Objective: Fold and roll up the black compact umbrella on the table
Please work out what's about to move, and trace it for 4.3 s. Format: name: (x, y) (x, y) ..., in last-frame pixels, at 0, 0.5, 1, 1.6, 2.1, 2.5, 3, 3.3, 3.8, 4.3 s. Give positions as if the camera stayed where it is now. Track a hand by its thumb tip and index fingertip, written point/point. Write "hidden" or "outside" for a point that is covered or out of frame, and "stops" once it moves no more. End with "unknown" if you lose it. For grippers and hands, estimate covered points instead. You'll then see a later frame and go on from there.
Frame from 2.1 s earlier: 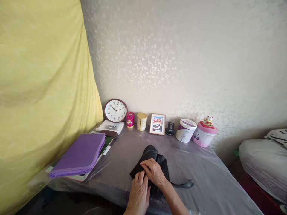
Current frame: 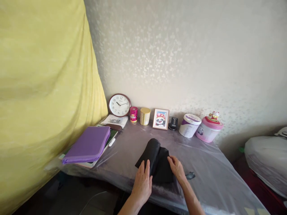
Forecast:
left hand: (149, 175)/(149, 161) (149, 176)/(147, 161) (148, 180)/(148, 166) (146, 175)/(143, 160) (149, 172)/(150, 164) (148, 173)/(149, 163) (148, 174)/(147, 161) stops
right hand: (169, 157)/(168, 158) (161, 154)/(160, 153) (149, 151)/(150, 147) (146, 153)/(143, 156) (145, 154)/(143, 159) (146, 155)/(143, 155) (149, 144)/(145, 144) (161, 142)/(159, 141) (166, 153)/(164, 153) (160, 154)/(161, 151)

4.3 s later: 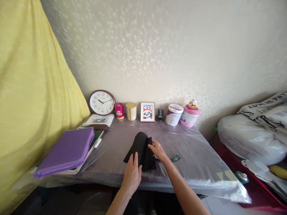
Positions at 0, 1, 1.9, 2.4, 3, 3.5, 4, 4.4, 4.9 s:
left hand: (139, 164)/(137, 153) (137, 164)/(134, 152) (139, 167)/(133, 157) stops
right hand: (149, 145)/(149, 142) (135, 144)/(137, 138) (134, 148)/(131, 144) (136, 150)/(132, 149) (140, 132)/(137, 133) (152, 142)/(153, 140) (145, 145)/(147, 141) (141, 145)/(142, 139) (137, 145)/(138, 139)

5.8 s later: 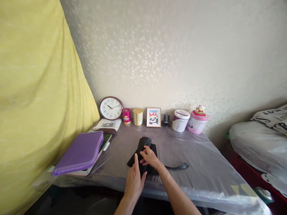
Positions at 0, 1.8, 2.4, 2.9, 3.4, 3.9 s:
right hand: (141, 152)/(142, 146) (157, 150)/(154, 149) (149, 163)/(146, 160) (149, 177)/(145, 162) (153, 153)/(150, 148) (150, 145)/(148, 145)

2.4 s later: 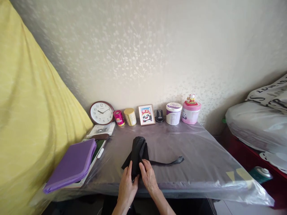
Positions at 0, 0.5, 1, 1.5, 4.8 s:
right hand: (142, 164)/(140, 161) (143, 177)/(138, 163) (147, 151)/(145, 147) (144, 144)/(143, 144) (143, 143)/(146, 137)

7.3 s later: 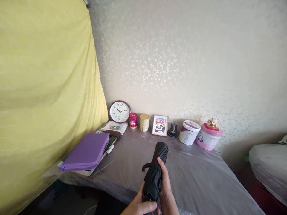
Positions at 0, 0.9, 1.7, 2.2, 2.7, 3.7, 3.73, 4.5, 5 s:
black compact umbrella: (155, 172) (154, 175) (151, 167) (149, 168) (149, 167) (146, 172) stops
left hand: (156, 204)/(154, 183) (156, 208)/(153, 184) (146, 186)/(145, 165) (144, 185)/(145, 167) (144, 185)/(147, 170) (136, 196)/(138, 172) stops

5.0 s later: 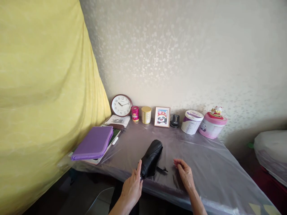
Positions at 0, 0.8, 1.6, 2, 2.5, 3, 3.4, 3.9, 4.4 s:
black compact umbrella: (151, 159) hidden (152, 151) (158, 156) (154, 146) (153, 148) (156, 153) (158, 159) (161, 164)
right hand: (176, 163)/(173, 161) (177, 166)/(173, 163) (178, 167)/(173, 164) (179, 168)/(175, 166) unknown

